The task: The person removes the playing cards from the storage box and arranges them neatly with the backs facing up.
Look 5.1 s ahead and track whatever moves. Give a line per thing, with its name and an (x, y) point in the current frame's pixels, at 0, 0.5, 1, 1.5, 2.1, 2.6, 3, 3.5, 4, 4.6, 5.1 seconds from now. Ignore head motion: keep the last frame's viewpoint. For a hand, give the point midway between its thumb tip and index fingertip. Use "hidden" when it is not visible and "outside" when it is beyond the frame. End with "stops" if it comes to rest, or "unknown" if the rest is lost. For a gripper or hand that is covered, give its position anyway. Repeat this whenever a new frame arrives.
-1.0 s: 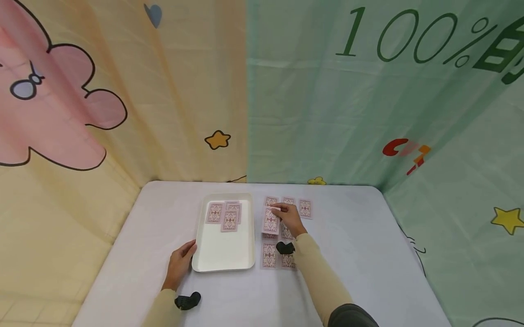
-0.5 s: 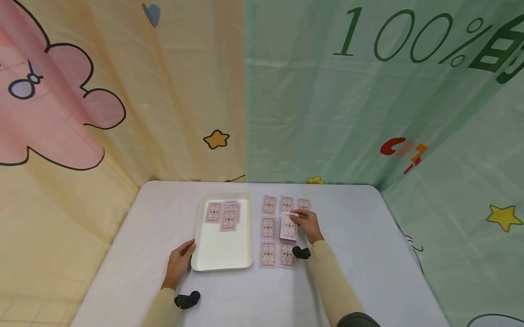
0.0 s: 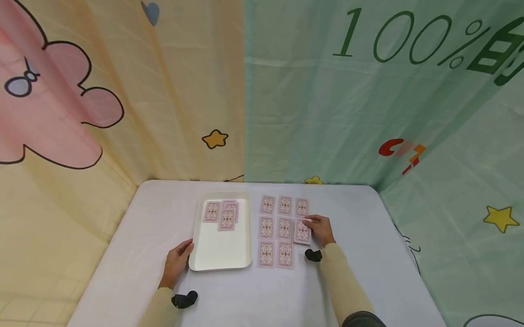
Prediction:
right hand: (303, 220) (302, 223) (303, 223) (293, 217) (256, 209) (235, 205) (226, 206) (220, 205) (215, 204) (211, 208) (209, 210)

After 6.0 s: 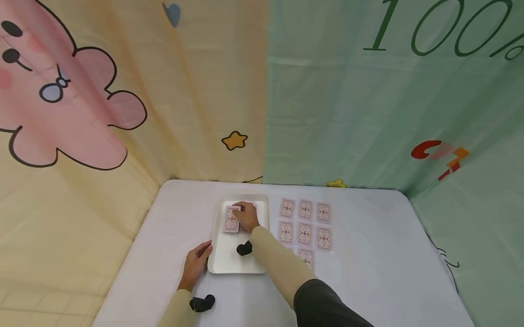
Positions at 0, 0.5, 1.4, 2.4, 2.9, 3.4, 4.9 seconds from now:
pink-backed playing card: (232, 220) (248, 224) (289, 242) (328, 263) (328, 268) stops
right hand: (230, 210) (246, 212) (287, 229) (327, 252) (327, 258) (329, 256) (252, 216)

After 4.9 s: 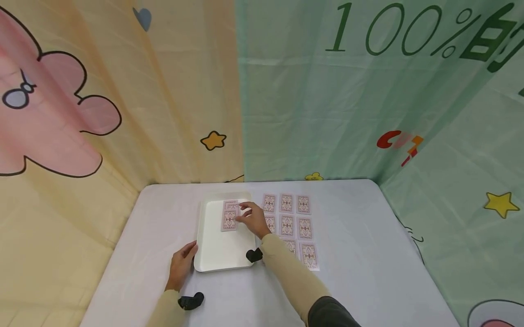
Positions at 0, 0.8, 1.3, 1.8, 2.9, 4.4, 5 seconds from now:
pink-backed playing card: (229, 221) (229, 221) (229, 221) (229, 223) (233, 223) (297, 204) (310, 201)
right hand: (235, 213) (228, 213) (229, 213) (229, 218) (232, 212) (297, 193) (311, 191)

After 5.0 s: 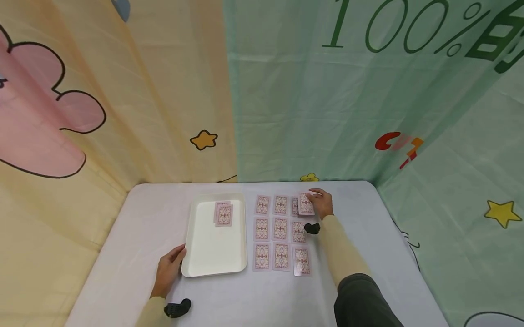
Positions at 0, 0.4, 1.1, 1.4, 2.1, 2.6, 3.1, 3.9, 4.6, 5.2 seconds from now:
pink-backed playing card: (305, 204) (313, 207) stops
right hand: (307, 193) (313, 196) (316, 198) (317, 199) (312, 197) (285, 200) (253, 203) (222, 207) (222, 211) (220, 215)

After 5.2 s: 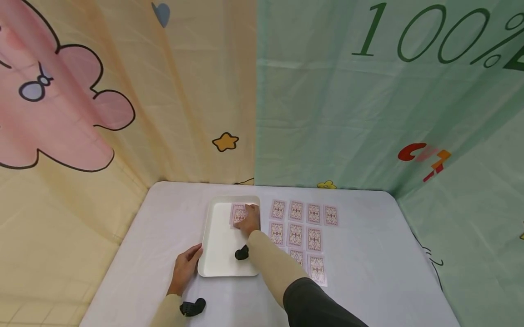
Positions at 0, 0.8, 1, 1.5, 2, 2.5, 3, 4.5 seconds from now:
pink-backed playing card: (239, 217) (238, 220) (237, 221) (235, 224) (239, 222) (262, 223) (292, 222) (336, 241)
right hand: (237, 216) (236, 220) (236, 219) (237, 215) (241, 212) (263, 213) (292, 211) (336, 231)

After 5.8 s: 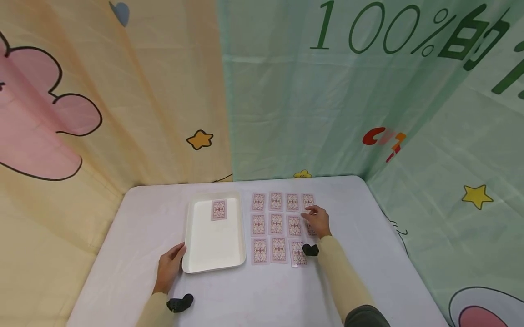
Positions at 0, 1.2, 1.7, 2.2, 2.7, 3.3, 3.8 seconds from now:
right hand: (302, 213) (231, 204) (222, 204) (219, 205) (220, 205) (218, 210) (213, 217)

